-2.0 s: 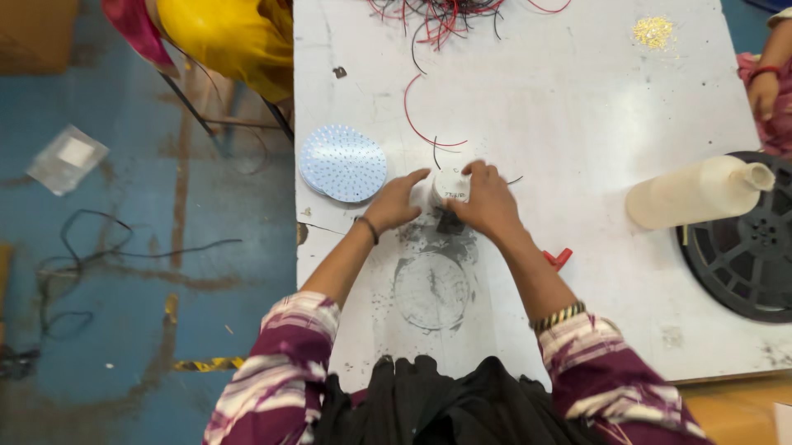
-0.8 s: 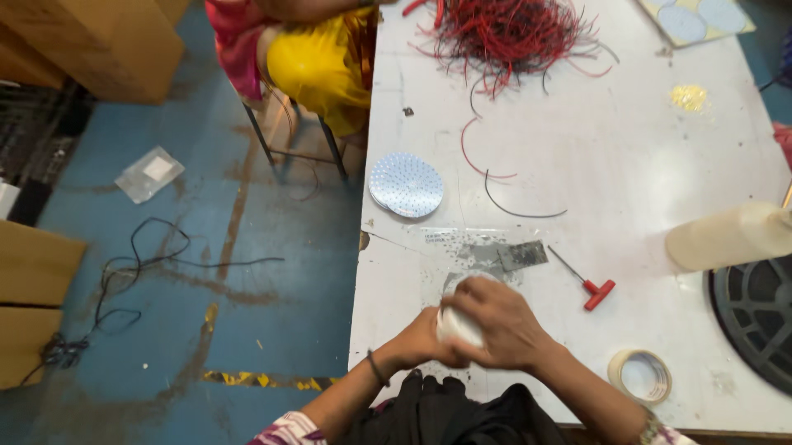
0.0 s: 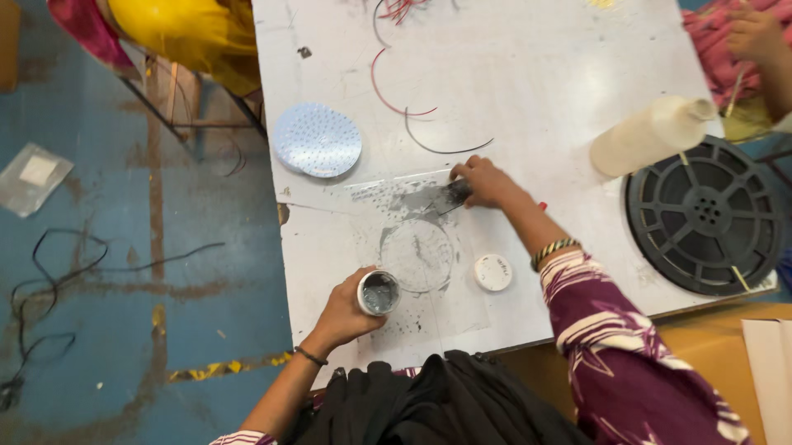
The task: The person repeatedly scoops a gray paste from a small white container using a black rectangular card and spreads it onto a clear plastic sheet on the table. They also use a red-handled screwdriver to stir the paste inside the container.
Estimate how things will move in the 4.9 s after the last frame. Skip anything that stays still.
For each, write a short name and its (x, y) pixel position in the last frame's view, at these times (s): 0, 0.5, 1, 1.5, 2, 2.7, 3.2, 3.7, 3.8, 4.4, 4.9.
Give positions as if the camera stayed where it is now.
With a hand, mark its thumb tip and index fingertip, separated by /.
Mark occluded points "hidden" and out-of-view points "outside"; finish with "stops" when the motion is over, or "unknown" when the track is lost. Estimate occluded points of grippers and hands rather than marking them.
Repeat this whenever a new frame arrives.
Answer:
small white paste jar: (379, 293) (378, 285) (380, 291) (374, 310) (371, 314) (421, 312) (414, 305) (413, 310) (413, 310) (413, 278) (430, 237)
black rectangular scraper card: (454, 194) (482, 191) (444, 187) (384, 220) (389, 231) (378, 191) (408, 196) (449, 200) (452, 204) (491, 193) (458, 261)
left hand: (385, 316)/(379, 270) (386, 306)/(376, 261) (390, 311)/(375, 268) (383, 329)/(363, 291) (383, 329)/(359, 297) (432, 335)/(414, 287) (424, 332)/(409, 276) (424, 336)/(409, 280) (423, 336)/(408, 280) (422, 306)/(410, 269) (447, 262)/(433, 222)
right hand: (468, 206)/(453, 177) (494, 191)/(483, 180) (451, 185)/(441, 187) (386, 211)/(382, 225) (399, 227)/(400, 233) (379, 180)/(374, 191) (412, 187)/(407, 200) (456, 190)/(446, 204) (462, 195)/(451, 207) (496, 199)/(497, 200) (463, 260)/(447, 237)

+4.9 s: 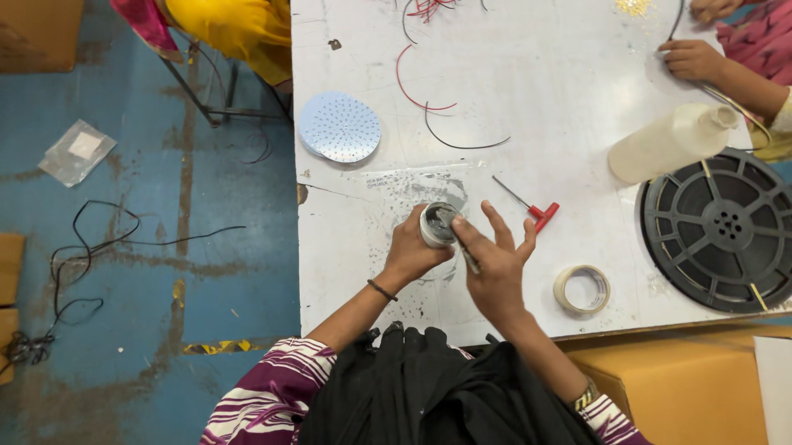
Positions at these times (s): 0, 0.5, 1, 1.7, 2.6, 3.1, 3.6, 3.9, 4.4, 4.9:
small white paste jar: (438, 224) (439, 228) (438, 233) (429, 234) (446, 253) (451, 255) (453, 256) (454, 257) (454, 254) (441, 238)
black rectangular scraper card: (463, 247) (455, 264) (451, 267) (505, 250) (495, 262) (495, 257) (496, 254) (500, 246) (502, 229) (517, 250)
left hand: (452, 249)/(442, 210) (454, 248)/(441, 215) (449, 247)/(439, 214) (442, 252)/(430, 212) (456, 261)/(446, 230) (457, 262)/(450, 227) (456, 262)/(452, 225) (458, 263)/(454, 227) (460, 263)/(452, 228) (446, 264)/(445, 216)
right hand: (467, 245)/(453, 221) (466, 267)/(444, 246) (462, 278)/(436, 257) (514, 250)/(506, 240) (503, 252)/(495, 250) (502, 245)/(500, 249) (500, 242)/(507, 250) (500, 234)/(510, 244) (502, 219)/(511, 225) (524, 242)/(529, 240)

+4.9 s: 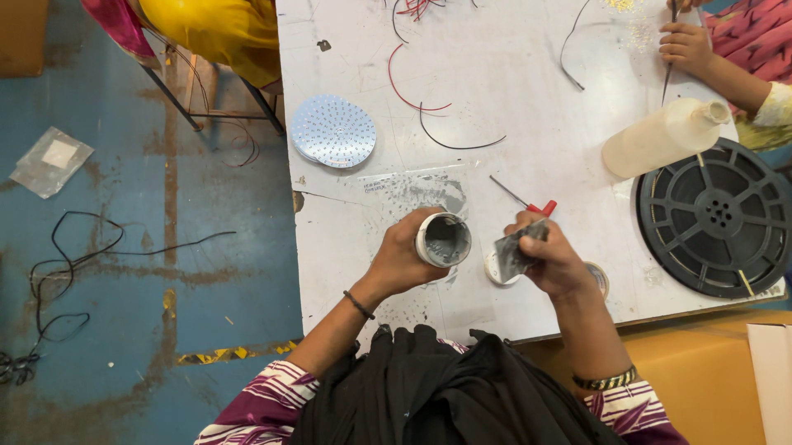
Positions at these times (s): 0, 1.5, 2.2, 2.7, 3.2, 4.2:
small white paste jar: (443, 240) (398, 312) stops
black rectangular scraper card: (520, 248) (458, 186) (472, 237) (435, 172) (459, 226) (455, 221)
left hand: (449, 266)/(446, 218) (402, 334)/(399, 294) stops
right hand: (526, 241)/(530, 238) (466, 167)/(450, 178) (492, 232)/(472, 235) (454, 169)/(434, 169) (474, 224)/(458, 226) (473, 209)/(455, 220)

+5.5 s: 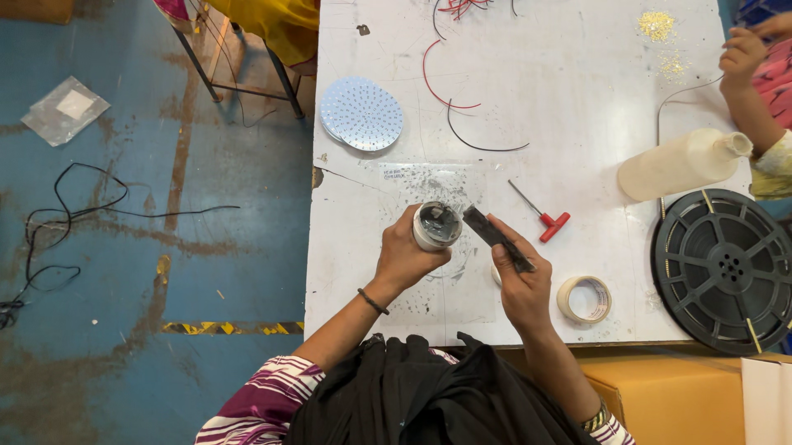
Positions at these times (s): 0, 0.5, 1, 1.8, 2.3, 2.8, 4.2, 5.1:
small white paste jar: (437, 226) (438, 226) (441, 226) (447, 228) (410, 300) (403, 304) (396, 288) (436, 237)
black rectangular scraper card: (496, 239) (492, 233) (487, 235) (484, 225) (407, 189) (452, 215) (480, 219) (516, 255)
left hand: (448, 249)/(434, 209) (447, 248)/(433, 207) (451, 248)/(435, 206) (456, 249)/(443, 209) (410, 315)/(409, 284) (407, 322)/(403, 286) (404, 310)/(396, 273) (453, 261)/(433, 218)
right hand: (493, 246)/(491, 219) (487, 240)/(486, 214) (484, 243)/(481, 216) (512, 239)/(485, 221) (429, 184)/(406, 185) (470, 204)/(449, 216) (502, 214)/(476, 215) (524, 263)/(518, 235)

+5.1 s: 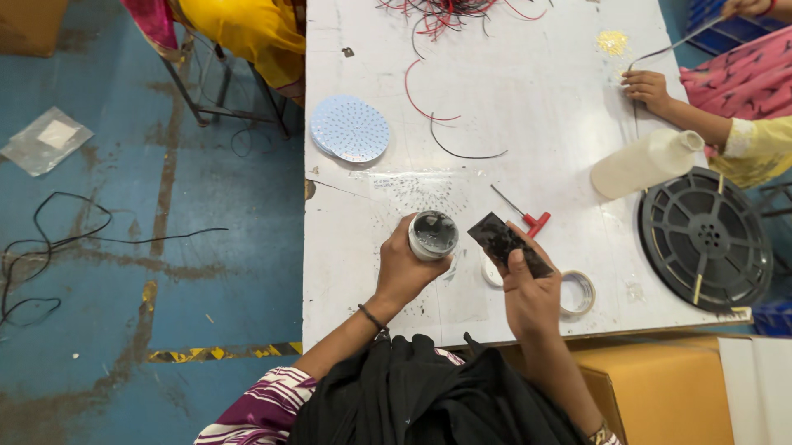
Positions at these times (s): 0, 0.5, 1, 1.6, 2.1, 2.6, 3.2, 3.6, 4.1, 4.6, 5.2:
small white paste jar: (433, 235) (447, 241) (445, 240) (441, 244) (409, 298) (408, 300) (410, 295) (411, 296) (409, 298) (392, 322) (388, 321)
black rectangular scraper card: (507, 246) (502, 251) (491, 271) (483, 237) (401, 179) (418, 191) (410, 188) (426, 201) (464, 236) (449, 291) (433, 211)
left hand: (451, 256)/(429, 217) (462, 263)/(441, 223) (459, 260)/(439, 220) (450, 267)/(435, 227) (410, 314)/(407, 282) (416, 314)/(406, 283) (416, 308)/(411, 281) (416, 309)/(410, 281) (414, 316)/(409, 285) (400, 341)/(398, 303) (394, 343)/(393, 308)
right hand: (515, 251)/(507, 228) (508, 256)/(503, 233) (480, 267)/(477, 241) (506, 257)/(488, 238) (413, 175)/(398, 177) (431, 187)/(415, 193) (423, 185)/(406, 190) (437, 197)/(421, 204) (477, 237)/(461, 232) (461, 298)/(446, 286) (449, 217)/(430, 213)

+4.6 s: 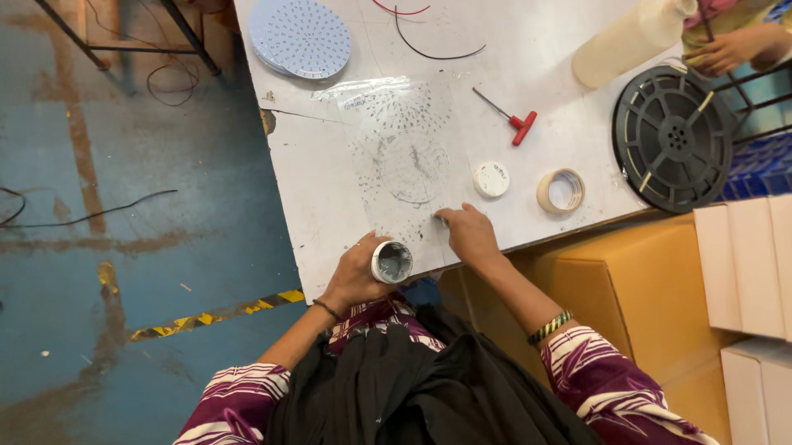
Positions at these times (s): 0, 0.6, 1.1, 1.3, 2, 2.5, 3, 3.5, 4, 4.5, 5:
small white paste jar: (392, 262) (388, 262) (391, 262) (391, 267) (386, 278) (389, 263) (387, 175) (425, 164) (464, 157) (477, 160) (485, 165)
black rectangular scraper card: (442, 219) (411, 136) (421, 228) (411, 175) (402, 217) (452, 213) (483, 153) (514, 140) (524, 142) (531, 145) (535, 145)
left hand: (403, 279)/(394, 242) (398, 282)/(390, 249) (395, 284)/(391, 247) (399, 288)/(392, 251) (393, 295)/(386, 264) (398, 281)/(387, 248) (408, 196)/(382, 157) (450, 181)/(419, 140) (480, 176)/(457, 132) (487, 183)/(473, 133) (497, 194)/(488, 143)
right hand: (455, 223)/(438, 214) (429, 140)/(407, 138) (444, 234)/(422, 229) (427, 176)/(406, 171) (422, 213)/(400, 219) (472, 213)/(449, 213) (494, 158)/(467, 138) (515, 151)/(504, 119) (526, 151)/(517, 121) (535, 154)/(527, 125) (537, 154)/(527, 127)

